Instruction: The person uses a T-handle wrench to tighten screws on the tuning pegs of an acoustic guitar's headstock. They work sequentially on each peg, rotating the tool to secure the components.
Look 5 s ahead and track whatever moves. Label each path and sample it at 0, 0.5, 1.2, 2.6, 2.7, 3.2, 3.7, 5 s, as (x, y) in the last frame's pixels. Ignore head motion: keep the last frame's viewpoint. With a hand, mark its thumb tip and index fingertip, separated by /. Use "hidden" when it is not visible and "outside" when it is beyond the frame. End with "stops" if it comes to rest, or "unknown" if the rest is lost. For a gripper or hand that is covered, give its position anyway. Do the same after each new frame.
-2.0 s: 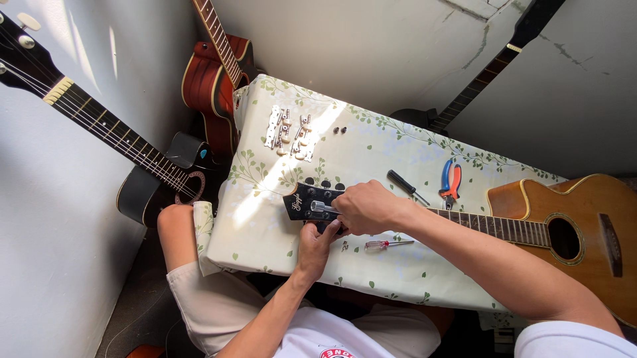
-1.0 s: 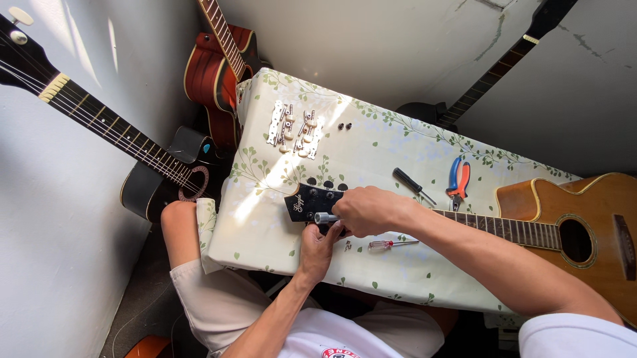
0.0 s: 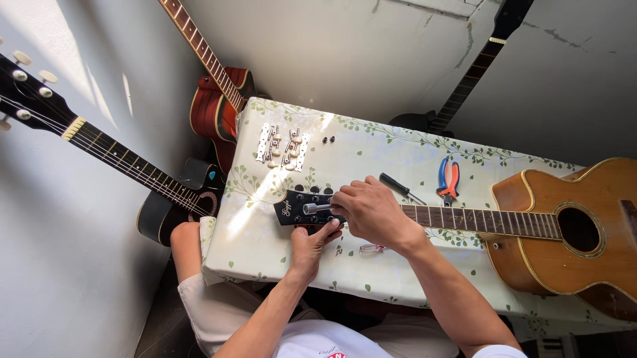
left hand: (340, 219)/(334, 219) (316, 235)/(313, 252) (334, 221)/(333, 219) (332, 222)/(326, 219) (332, 220)/(329, 218) (332, 220)/(327, 217) (335, 222)/(327, 221) (332, 221)/(329, 213)
right hand: (334, 208)/(340, 211) (326, 216)/(333, 217) (363, 197)/(350, 173) (325, 217)/(327, 214) (324, 216)/(326, 214) (322, 215)/(326, 215) (322, 220)/(329, 216) (320, 219)/(333, 218)

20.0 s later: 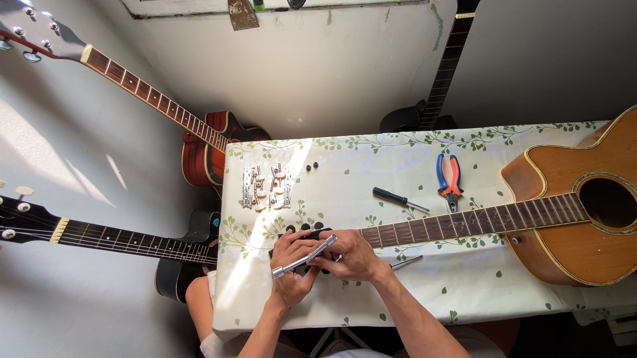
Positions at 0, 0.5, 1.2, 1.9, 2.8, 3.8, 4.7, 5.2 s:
right hand: (308, 259)/(320, 259) (318, 256)/(310, 255) (310, 256)/(299, 247) (309, 256)/(316, 256) (312, 255)/(309, 255) stops

